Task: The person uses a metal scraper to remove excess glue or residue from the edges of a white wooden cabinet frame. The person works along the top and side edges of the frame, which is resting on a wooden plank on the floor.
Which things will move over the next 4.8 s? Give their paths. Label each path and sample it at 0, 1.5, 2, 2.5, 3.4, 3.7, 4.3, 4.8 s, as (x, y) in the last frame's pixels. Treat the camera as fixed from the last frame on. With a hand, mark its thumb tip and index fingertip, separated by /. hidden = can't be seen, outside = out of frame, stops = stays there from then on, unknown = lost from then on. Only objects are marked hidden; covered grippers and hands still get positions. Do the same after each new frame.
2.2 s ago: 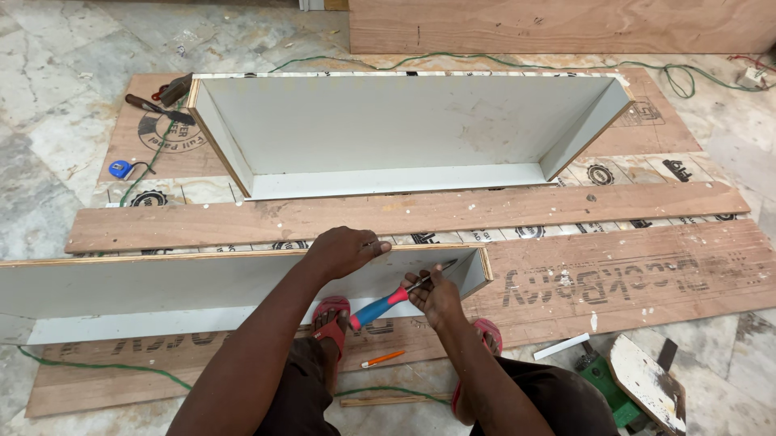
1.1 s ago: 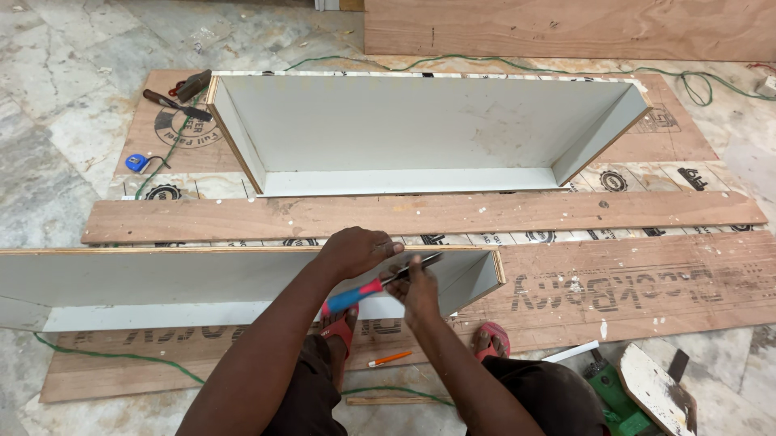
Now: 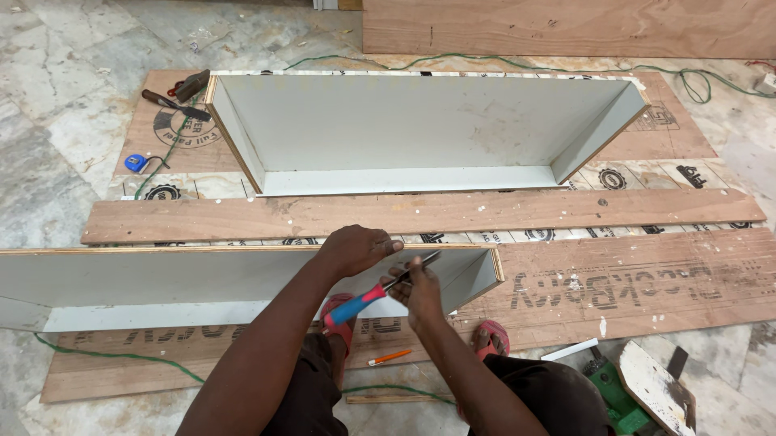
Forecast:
metal scraper with blue and pink handle: (382, 289) (395, 293) (392, 298) (395, 297) (401, 292) (404, 291) (409, 297) (398, 304)
left hand: (400, 245)/(385, 247) (400, 244)/(379, 254) (401, 241)/(381, 253) (403, 241)/(382, 249) (405, 238)/(383, 246) (408, 245)/(398, 239) (433, 265)/(427, 240) (441, 262)/(427, 238)
right hand: (418, 258)/(405, 265) (428, 260)/(417, 268) (422, 262)/(412, 271) (424, 261)/(415, 269) (430, 257)/(422, 266) (431, 256)/(423, 265) (426, 266)/(424, 272) (417, 269)/(411, 276)

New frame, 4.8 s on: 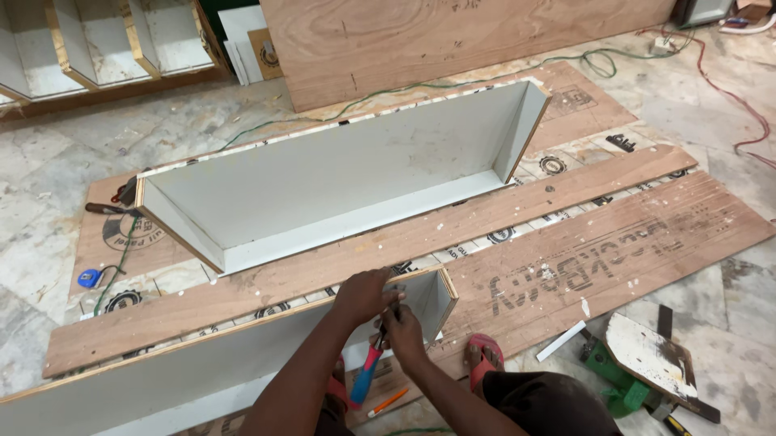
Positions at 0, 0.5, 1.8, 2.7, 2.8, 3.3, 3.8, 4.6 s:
metal scraper with blue and pink handle: (376, 348) (387, 327) (381, 325) (378, 324) (378, 323) (437, 328) (449, 315) (430, 316)
left hand: (405, 295)/(387, 274) (401, 277)/(387, 287) (394, 273)/(383, 286) (390, 273)/(382, 283) (390, 273)/(377, 289) (324, 291)/(311, 310) (327, 316)/(313, 307) (325, 289)/(306, 318)
right hand: (386, 307)/(383, 316) (405, 286)/(400, 296) (408, 282)/(395, 293) (405, 281)/(396, 292) (406, 281)/(396, 292) (394, 318)/(404, 305) (404, 305)/(414, 300) (383, 311)/(393, 306)

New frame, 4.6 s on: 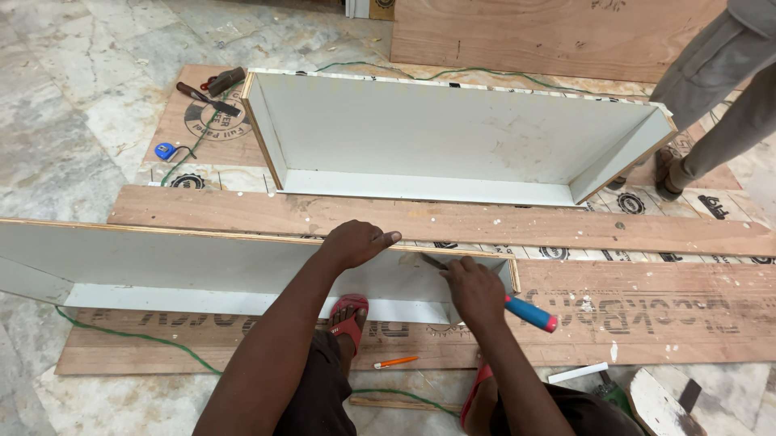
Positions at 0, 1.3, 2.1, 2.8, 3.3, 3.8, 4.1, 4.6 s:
metal scraper with blue and pink handle: (489, 292) (486, 296) (484, 295) (464, 291) (466, 290) (477, 293) (462, 292) (459, 291)
right hand: (444, 272)/(454, 271) (442, 276)/(454, 278) (445, 273)/(456, 275) (425, 270)/(434, 272) (428, 270)/(436, 270) (438, 273)/(447, 273) (423, 272)/(431, 275) (420, 272)/(428, 273)

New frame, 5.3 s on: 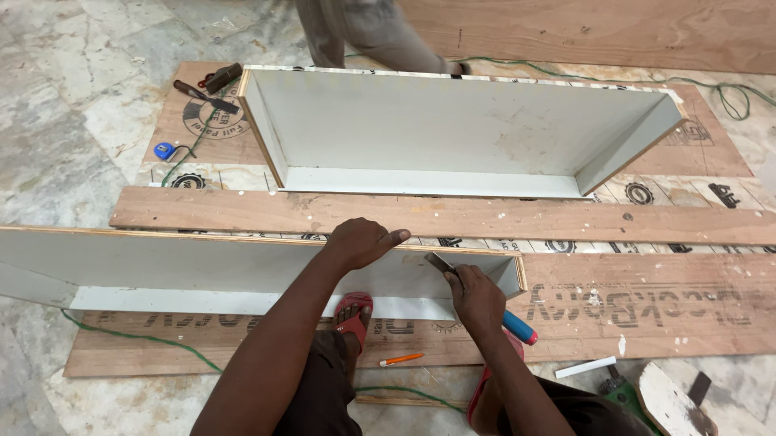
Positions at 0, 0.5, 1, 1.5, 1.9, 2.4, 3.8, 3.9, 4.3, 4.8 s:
metal scraper with blue and pink handle: (481, 298) (472, 296) (508, 262) (507, 253) (478, 245) (496, 249) (433, 248) (413, 253) (462, 247) (405, 241)
left hand: (408, 233)/(368, 258) (395, 223)/(380, 243) (415, 244)/(395, 251) (376, 238)/(372, 239) (367, 223)/(362, 223) (286, 132)/(274, 114) (328, 213)/(321, 243) (327, 212)/(321, 242) (303, 208)/(291, 240) (294, 206)/(288, 239)
right hand: (447, 274)/(455, 273) (433, 268)/(443, 246) (462, 262)/(456, 233) (452, 257)/(451, 237) (427, 255)/(422, 236) (442, 258)/(437, 240) (381, 257)/(378, 237) (365, 258)/(362, 237) (412, 257)/(406, 238) (351, 253)/(350, 232)

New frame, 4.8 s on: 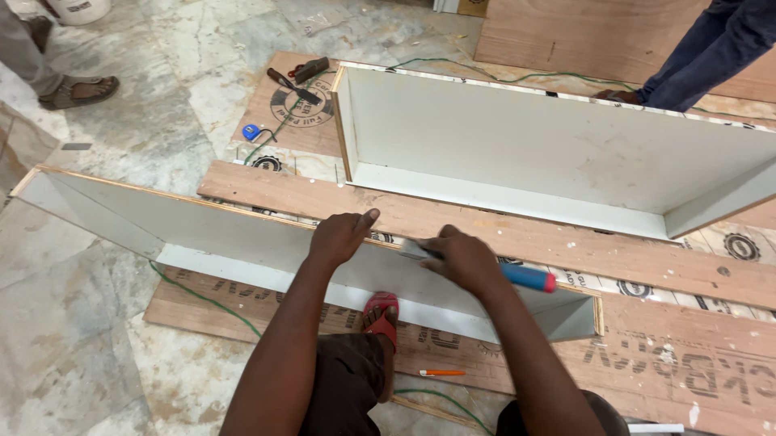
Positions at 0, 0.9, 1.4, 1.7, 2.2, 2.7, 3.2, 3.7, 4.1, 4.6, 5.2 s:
metal scraper with blue and pink handle: (479, 265) (583, 300) (571, 305) (569, 306) (566, 309) (570, 305) (562, 308) (569, 309) (557, 310) (565, 316) (566, 315)
left hand: (375, 211)/(362, 240) (388, 216)/(374, 244) (418, 234)/(395, 250) (465, 278)/(438, 267) (484, 298)/(459, 266) (476, 293)/(461, 261) (475, 296)/(466, 258) (486, 295)/(468, 261) (486, 289)/(469, 262) (481, 295)/(465, 258) (481, 295)/(465, 257)
right hand: (422, 267)/(424, 246) (521, 297)/(516, 273) (508, 295)/(507, 272) (507, 298)/(508, 274) (508, 302)/(508, 278) (512, 302)/(510, 277) (503, 299)/(503, 273) (507, 299)/(509, 276) (497, 293)/(501, 272) (503, 299)/(507, 278) (504, 296)/(506, 274)

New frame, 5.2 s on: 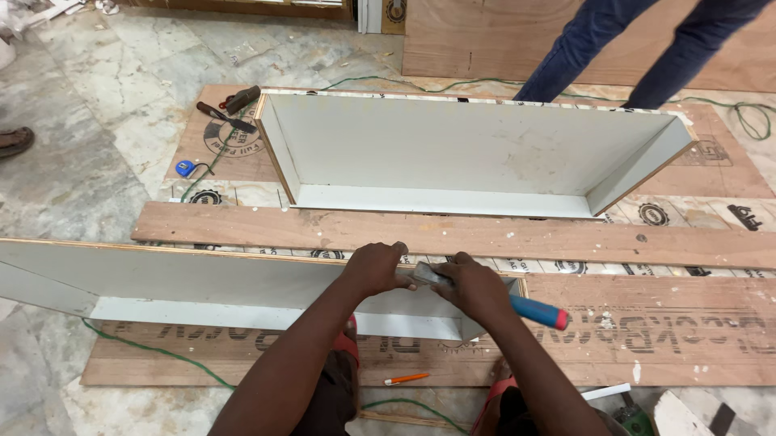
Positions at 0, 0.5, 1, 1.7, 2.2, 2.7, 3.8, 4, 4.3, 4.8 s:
metal scraper with blue and pink handle: (490, 297) (486, 299) (481, 300) (493, 292) (480, 295) (502, 293) (446, 278) (459, 274) (416, 273) (416, 270)
left hand: (415, 292)/(397, 258) (413, 294)/(397, 257) (412, 295)/(400, 255) (409, 295)/(400, 256) (404, 296)/(396, 259) (398, 293)/(391, 257) (338, 287)/(335, 257) (303, 286)/(296, 260) (292, 286)/(281, 260) (276, 276)/(267, 259)
right hand: (434, 289)/(434, 268) (430, 293)/(431, 272) (423, 294)/(424, 274) (437, 289)/(436, 268) (426, 292)/(425, 270) (449, 292)/(444, 270) (395, 283)/(392, 260) (407, 284)/(403, 262) (363, 284)/(361, 262) (364, 283)/(363, 261)

